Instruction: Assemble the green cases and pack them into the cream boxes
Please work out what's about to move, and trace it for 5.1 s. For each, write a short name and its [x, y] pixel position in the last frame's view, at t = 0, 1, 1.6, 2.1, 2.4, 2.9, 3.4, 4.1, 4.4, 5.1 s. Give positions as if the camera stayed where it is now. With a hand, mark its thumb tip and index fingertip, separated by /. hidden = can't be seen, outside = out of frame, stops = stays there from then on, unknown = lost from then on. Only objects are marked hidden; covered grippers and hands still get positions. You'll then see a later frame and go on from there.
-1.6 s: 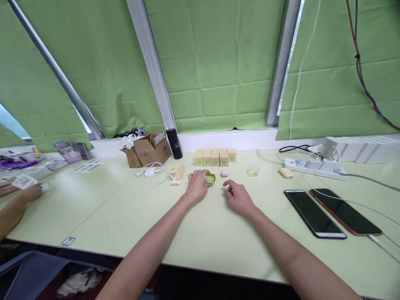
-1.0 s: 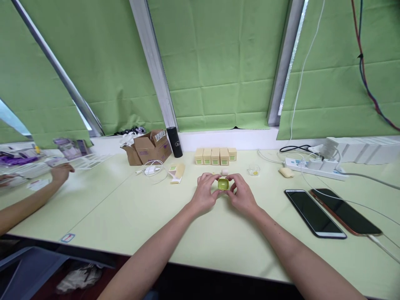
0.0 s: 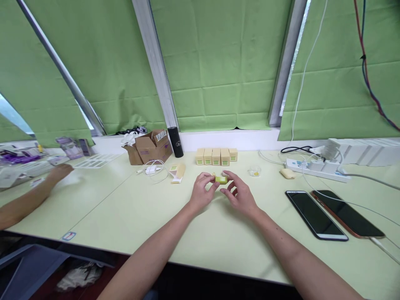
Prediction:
green plastic case: [221, 179] [224, 179] [225, 181] [214, 177] [207, 174] [209, 175] [208, 173] [215, 178] [217, 180] [219, 182]
small cream clip: [223, 186] [223, 186] [223, 186] [223, 186] [223, 186] [218, 183] [213, 181] [221, 184] [229, 180] [233, 180]
left hand: [219, 182]/[219, 182] [217, 183]/[217, 191] [219, 187]/[218, 176] [215, 183]/[214, 172] [210, 179]/[204, 171] [212, 183]/[206, 172] [211, 180]/[205, 170] [217, 185]/[213, 174] [219, 188]/[216, 176] [221, 190]/[218, 179]
right hand: [224, 189]/[224, 173] [224, 186]/[225, 175] [224, 186]/[224, 178] [224, 190]/[222, 183] [228, 194]/[220, 188] [218, 185]/[212, 177] [219, 185]/[214, 183] [223, 186]/[221, 183] [231, 179]/[230, 179] [233, 178]/[235, 183]

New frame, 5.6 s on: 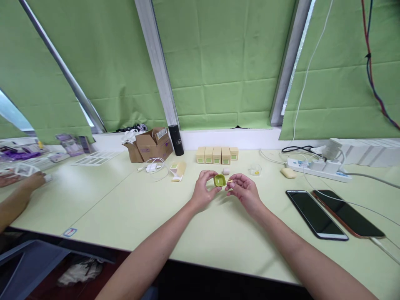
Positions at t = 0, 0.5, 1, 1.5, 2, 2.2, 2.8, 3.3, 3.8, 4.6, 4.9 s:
green plastic case: [219, 180] [221, 181] [223, 183] [224, 185] [224, 186] [224, 186] [224, 187] [224, 187] [223, 184] [227, 180] [226, 182]
left hand: [221, 187]/[218, 176] [222, 188]/[221, 177] [224, 190]/[224, 178] [225, 192]/[226, 179] [226, 192]/[227, 179] [227, 193]/[228, 179] [227, 193]/[228, 180] [227, 193]/[228, 181] [224, 190]/[225, 177] [220, 183]/[221, 179] [222, 183]/[222, 183]
right hand: [229, 183]/[232, 180] [229, 183]/[228, 181] [232, 184]/[226, 183] [232, 184]/[227, 184] [232, 186]/[227, 186] [232, 186]/[226, 187] [232, 186]/[226, 188] [231, 187]/[226, 189] [233, 189]/[225, 181] [233, 186]/[228, 175] [231, 188]/[227, 177]

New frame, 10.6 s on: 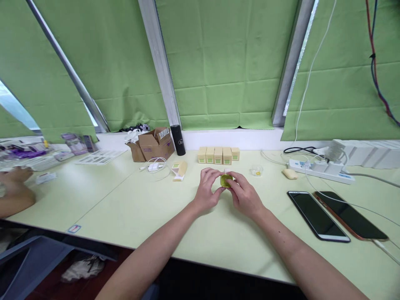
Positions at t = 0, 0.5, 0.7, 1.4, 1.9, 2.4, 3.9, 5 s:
green plastic case: [226, 181] [226, 180] [226, 180] [226, 180] [227, 178] [227, 179] [213, 173] [214, 175]
left hand: [225, 186]/[225, 176] [224, 186]/[225, 175] [225, 186]/[225, 175] [225, 186]/[224, 174] [225, 184]/[224, 176] [222, 187]/[224, 173] [215, 181]/[208, 170] [218, 183]/[211, 172]
right hand: [232, 188]/[223, 179] [232, 187]/[223, 180] [232, 187]/[223, 180] [232, 187]/[229, 174] [232, 184]/[229, 177] [232, 181]/[231, 180] [230, 174]/[227, 169] [234, 180]/[232, 177]

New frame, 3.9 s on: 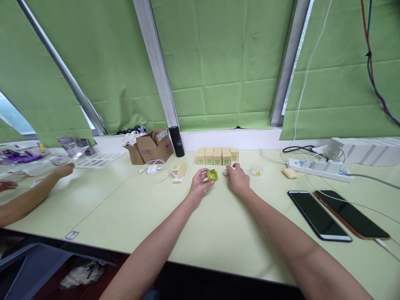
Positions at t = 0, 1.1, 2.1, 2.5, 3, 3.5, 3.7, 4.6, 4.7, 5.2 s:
green plastic case: [212, 175] [214, 177] [215, 178] [215, 179] [219, 182] [221, 183] [221, 183] [222, 183] [222, 183] [225, 179]
pale pink insert: [226, 172] [231, 179] [233, 180] [229, 178] [226, 181] [227, 183] [228, 183] [228, 183] [228, 183] [230, 180]
left hand: [215, 182]/[208, 172] [217, 185]/[210, 173] [218, 186]/[211, 174] [218, 186]/[212, 174] [222, 188]/[218, 177] [222, 190]/[222, 178] [222, 190]/[222, 178] [224, 191]/[222, 179] [224, 191]/[222, 179] [226, 187]/[224, 171]
right hand: [229, 175]/[227, 169] [234, 181]/[232, 178] [230, 180]/[233, 177] [230, 181]/[230, 176] [226, 182]/[227, 179] [226, 183]/[226, 181] [226, 183]/[226, 181] [226, 183]/[225, 176] [226, 183]/[224, 177] [229, 179]/[229, 176]

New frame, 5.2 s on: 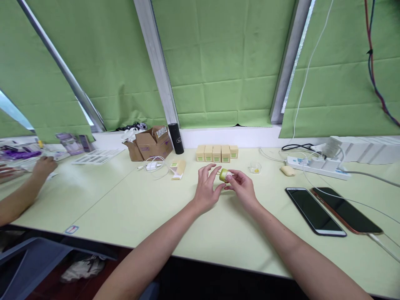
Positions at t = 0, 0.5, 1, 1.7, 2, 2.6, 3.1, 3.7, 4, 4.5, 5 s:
left hand: [224, 184]/[223, 168] [222, 181]/[222, 168] [224, 182]/[224, 171] [224, 179]/[224, 171] [224, 179]/[223, 172] [226, 182]/[224, 171] [226, 182]/[225, 171] [226, 181]/[224, 171] [226, 181]/[223, 170] [222, 180]/[220, 169] [213, 175]/[214, 179]
right hand: [227, 175]/[228, 172] [225, 177]/[226, 176] [225, 184]/[220, 176] [227, 183]/[220, 176] [227, 182]/[220, 176] [227, 186]/[219, 174] [228, 184]/[219, 175] [227, 183]/[219, 175] [226, 185]/[222, 171] [226, 180]/[227, 170] [230, 172]/[229, 173]

